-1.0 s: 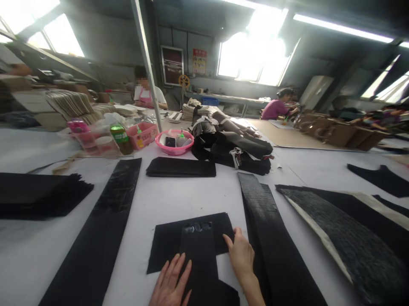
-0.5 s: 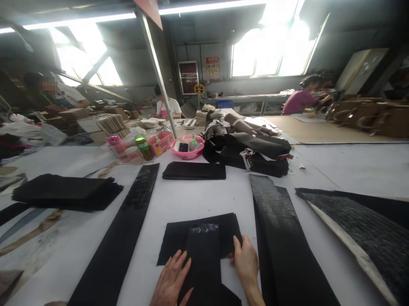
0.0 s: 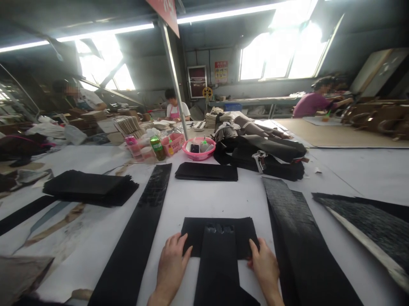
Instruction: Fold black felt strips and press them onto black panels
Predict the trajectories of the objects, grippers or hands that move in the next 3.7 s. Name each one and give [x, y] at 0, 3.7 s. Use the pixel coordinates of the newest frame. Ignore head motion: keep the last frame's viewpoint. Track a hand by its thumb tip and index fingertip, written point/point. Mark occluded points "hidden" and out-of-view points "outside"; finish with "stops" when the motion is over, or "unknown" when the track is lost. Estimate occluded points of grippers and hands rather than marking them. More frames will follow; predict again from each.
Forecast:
black felt strip: [310, 274] outside
left hand: [187, 246]/[187, 236] outside/[295, 303]
right hand: [254, 240]/[253, 240] [347, 296]/outside

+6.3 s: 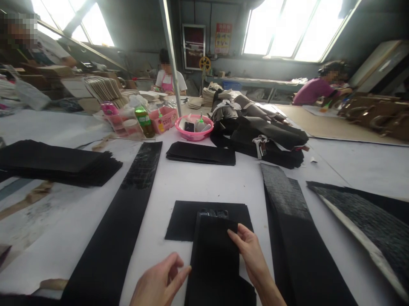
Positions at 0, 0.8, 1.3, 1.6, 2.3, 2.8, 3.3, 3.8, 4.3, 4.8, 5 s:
black felt strip: [214, 268] [213, 251] [212, 247] [212, 246] [212, 245] [212, 245] [212, 243] [212, 245] [213, 246] [213, 248] [212, 251]
left hand: [188, 259]/[184, 261] [200, 221]/[196, 233] [199, 219]/[194, 232] [199, 219]/[194, 232] [199, 220]/[193, 234] [199, 219]/[194, 232] [198, 219]/[195, 231] [199, 220]/[194, 233] [198, 221]/[194, 233] [198, 221]/[194, 232] [196, 223]/[194, 230]
right hand: [230, 229]/[228, 229] [228, 224]/[230, 234] stops

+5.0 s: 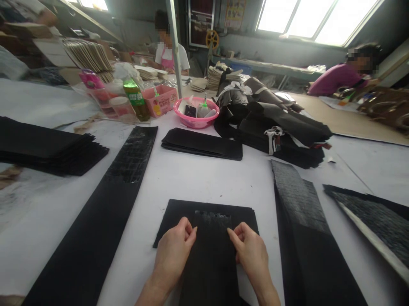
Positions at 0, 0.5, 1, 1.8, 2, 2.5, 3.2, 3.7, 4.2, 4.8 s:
black felt strip: [210, 267] [211, 275] [209, 279] [209, 278] [211, 279] [209, 279] [210, 281] stops
left hand: [193, 228]/[189, 237] [197, 233]/[206, 223] [202, 224]/[203, 228] [203, 221]/[208, 218] [205, 220]/[207, 221] [206, 222]/[211, 219] [207, 225]/[215, 219] [209, 227]/[218, 219] stops
right hand: [232, 229]/[236, 242] [232, 229]/[236, 241] [223, 221]/[221, 215] [222, 220]/[217, 216] [221, 220]/[216, 217] [219, 218]/[219, 225] [221, 222]/[219, 226] [226, 223]/[224, 226] [228, 225]/[228, 227] [236, 226]/[234, 225]

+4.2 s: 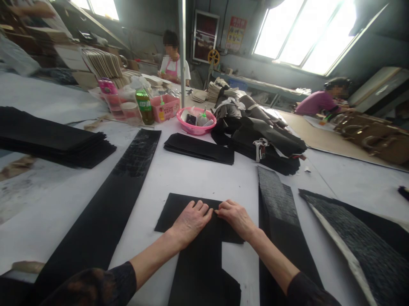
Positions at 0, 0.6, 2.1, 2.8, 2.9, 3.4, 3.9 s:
left hand: [202, 217]/[212, 210] [202, 215]/[212, 209] [194, 212]/[199, 209] [192, 213]/[197, 209] [192, 213]/[198, 209] [191, 213]/[196, 207] [188, 214]/[194, 207]
right hand: [218, 215]/[218, 217] [225, 216]/[223, 216] [209, 216]/[201, 208] [210, 214]/[199, 206] [212, 214]/[199, 206] [216, 214]/[199, 206] [212, 216]/[205, 207]

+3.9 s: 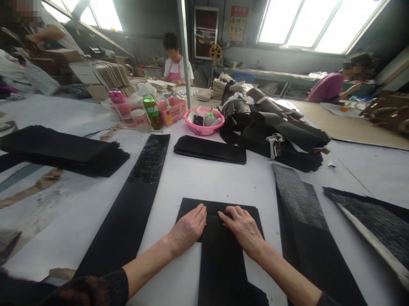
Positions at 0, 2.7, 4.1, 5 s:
black felt strip: [222, 261] outside outside outside
right hand: [228, 222]/[220, 212] outside outside outside

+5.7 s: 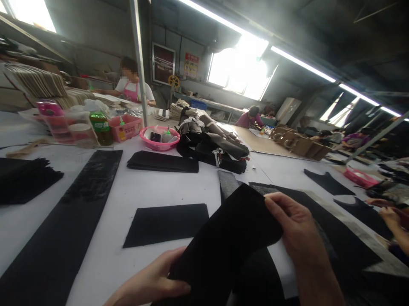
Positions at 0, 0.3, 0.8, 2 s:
black felt strip: [224, 247] [237, 220] [240, 234] [193, 270]
notched black felt panel: [233, 251] [240, 229] [243, 245] [195, 282]
left hand: [192, 295]/[204, 257] [182, 276]/[192, 234] [180, 266]/[186, 239] [182, 257]/[188, 249]
right hand: [264, 203]/[261, 204] [286, 189]/[285, 186] [296, 190]/[292, 191] [237, 253]/[236, 262]

